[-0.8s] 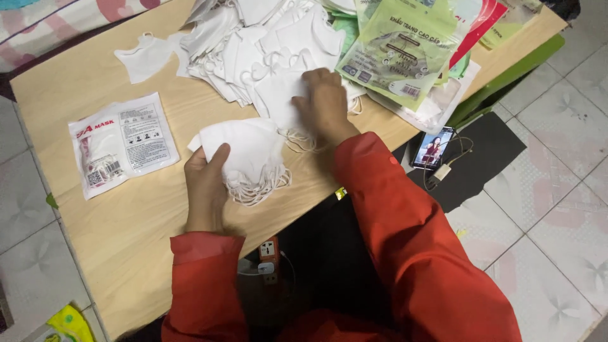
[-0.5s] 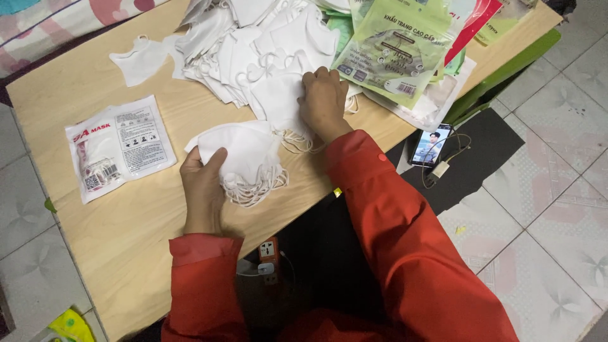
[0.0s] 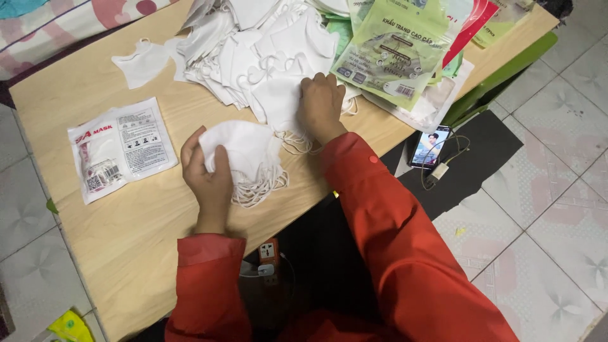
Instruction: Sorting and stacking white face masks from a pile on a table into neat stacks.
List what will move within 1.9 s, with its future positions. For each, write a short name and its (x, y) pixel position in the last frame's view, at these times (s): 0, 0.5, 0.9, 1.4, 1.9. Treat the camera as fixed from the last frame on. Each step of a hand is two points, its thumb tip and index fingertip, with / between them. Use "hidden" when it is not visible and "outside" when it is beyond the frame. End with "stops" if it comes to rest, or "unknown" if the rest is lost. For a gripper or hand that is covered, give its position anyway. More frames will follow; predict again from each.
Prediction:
white face mask: (282, 102) (282, 102) (242, 90) (236, 149) hidden
white face mask: hidden hidden hidden (292, 102) (245, 119)
left hand: (220, 148)/(218, 140) (220, 153)/(192, 132) (210, 151)/(206, 130) (214, 151)/(182, 122) (188, 138)/(216, 134)
right hand: (306, 100)/(305, 94) (303, 100)/(307, 82) (269, 92)/(274, 85) (308, 113)/(316, 91) (264, 99)/(266, 90)

